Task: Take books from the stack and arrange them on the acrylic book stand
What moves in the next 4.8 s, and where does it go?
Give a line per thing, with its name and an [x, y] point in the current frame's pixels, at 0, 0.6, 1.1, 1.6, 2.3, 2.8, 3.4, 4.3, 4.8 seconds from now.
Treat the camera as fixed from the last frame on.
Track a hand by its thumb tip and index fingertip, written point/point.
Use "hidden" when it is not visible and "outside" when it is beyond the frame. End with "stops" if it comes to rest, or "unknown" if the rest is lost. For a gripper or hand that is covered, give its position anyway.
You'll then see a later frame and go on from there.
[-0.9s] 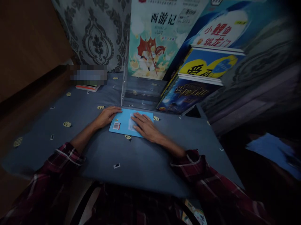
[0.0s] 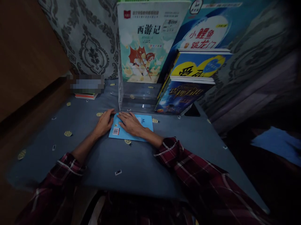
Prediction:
light blue book with a girl in a straw hat on the cover: [132, 127] [133, 127] [133, 127] [133, 127] [132, 124] [131, 125] [140, 125] [133, 135] [132, 138]
left hand: [112, 118]/[116, 110] [114, 117]/[118, 113] [127, 126]/[128, 121] [140, 143]/[142, 129] [137, 136]/[138, 133] [138, 133]/[135, 133] [133, 117]/[125, 125] [121, 121]/[120, 118] [120, 123]/[121, 122]
right hand: [119, 122]/[116, 116] [145, 122]/[143, 115] [147, 122]/[144, 115] [146, 122]/[144, 115] [147, 122]/[144, 115] [152, 125]/[144, 122] [158, 129]/[151, 126] [145, 136]/[140, 129] [143, 137]/[141, 125]

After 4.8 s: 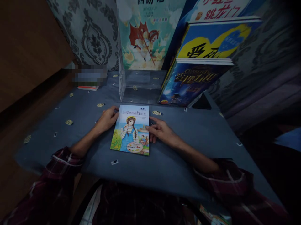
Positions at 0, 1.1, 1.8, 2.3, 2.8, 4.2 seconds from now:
left hand: [119, 113]/[121, 112] [120, 116]/[125, 116] [120, 116]/[125, 115] [135, 120]/[146, 119] [136, 134]/[148, 138] [118, 131]/[125, 126]
right hand: [143, 128]/[142, 116] [123, 121]/[121, 109] [147, 115]/[141, 109] [149, 114]/[142, 106] [148, 115]/[142, 107] [129, 159]/[120, 151]

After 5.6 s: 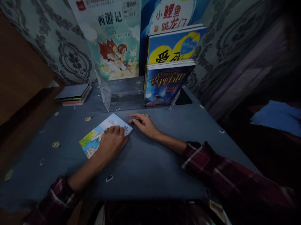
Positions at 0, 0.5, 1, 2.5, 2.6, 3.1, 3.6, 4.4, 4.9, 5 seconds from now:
left hand: [125, 134]/[122, 134] [124, 132]/[122, 134] [125, 133]/[122, 136] [113, 155]/[116, 149] [113, 155]/[116, 150] [111, 155]/[116, 151] [106, 140]/[110, 134] [102, 125]/[104, 118] stops
right hand: [134, 118]/[127, 115] [133, 119]/[126, 118] [133, 120]/[126, 119] [121, 137]/[114, 136] [121, 140]/[113, 139] [121, 144]/[114, 146] [115, 148]/[108, 147] [116, 127]/[117, 116] [112, 152]/[114, 131] [112, 155]/[114, 132]

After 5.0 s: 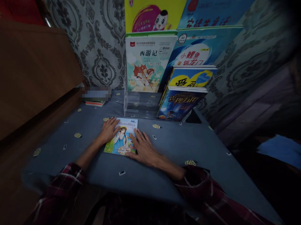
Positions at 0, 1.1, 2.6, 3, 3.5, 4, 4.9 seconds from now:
light blue book with a girl in a straw hat on the cover: [122, 136] [122, 135] [130, 123] [131, 118] [136, 76] [139, 101] [140, 108]
left hand: [119, 127]/[119, 120] [115, 122]/[115, 120] [119, 118]/[122, 119] [119, 123]/[121, 115] unknown
right hand: [125, 155]/[128, 135] [126, 157]/[129, 134] [144, 131]/[139, 126] [145, 124]/[140, 122] [156, 84]/[151, 79] [156, 103]/[152, 103] [157, 102]/[154, 104]

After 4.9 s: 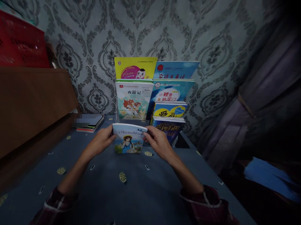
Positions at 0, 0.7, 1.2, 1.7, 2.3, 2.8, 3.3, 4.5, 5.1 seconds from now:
light blue book with a girl in a straw hat on the cover: [129, 139] [133, 107] [133, 102] [132, 101] [133, 100] [133, 99] [133, 99] [128, 110] [129, 117]
left hand: [116, 135]/[116, 134] [115, 106]/[115, 104] [118, 101]/[118, 97] [117, 100]/[116, 96] [117, 100]/[116, 97] [118, 99]/[116, 94] [119, 106]/[120, 103] [119, 118]/[115, 120] [118, 116]/[118, 115]
right hand: [144, 133]/[142, 134] [155, 104]/[149, 97] [154, 100]/[148, 93] [152, 97]/[146, 91] [149, 100]/[147, 92] [140, 107]/[140, 93] [140, 105]/[139, 97] [139, 115]/[136, 114] [139, 120]/[137, 121]

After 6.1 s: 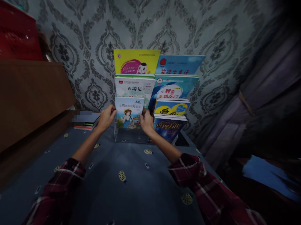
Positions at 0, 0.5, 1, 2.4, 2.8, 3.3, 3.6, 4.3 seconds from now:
left hand: [116, 111]/[115, 111] [116, 110]/[116, 109] [116, 112]/[115, 111] [115, 114]/[115, 116] [115, 114]/[115, 117] [100, 123]/[99, 120] [95, 125]/[92, 119] [90, 123]/[91, 123]
right hand: [140, 115]/[139, 112] [140, 113]/[141, 109] [141, 117]/[142, 113] [141, 122]/[139, 118] [140, 125]/[139, 120] [137, 137]/[134, 134] [131, 153]/[126, 151] [131, 153]/[127, 152]

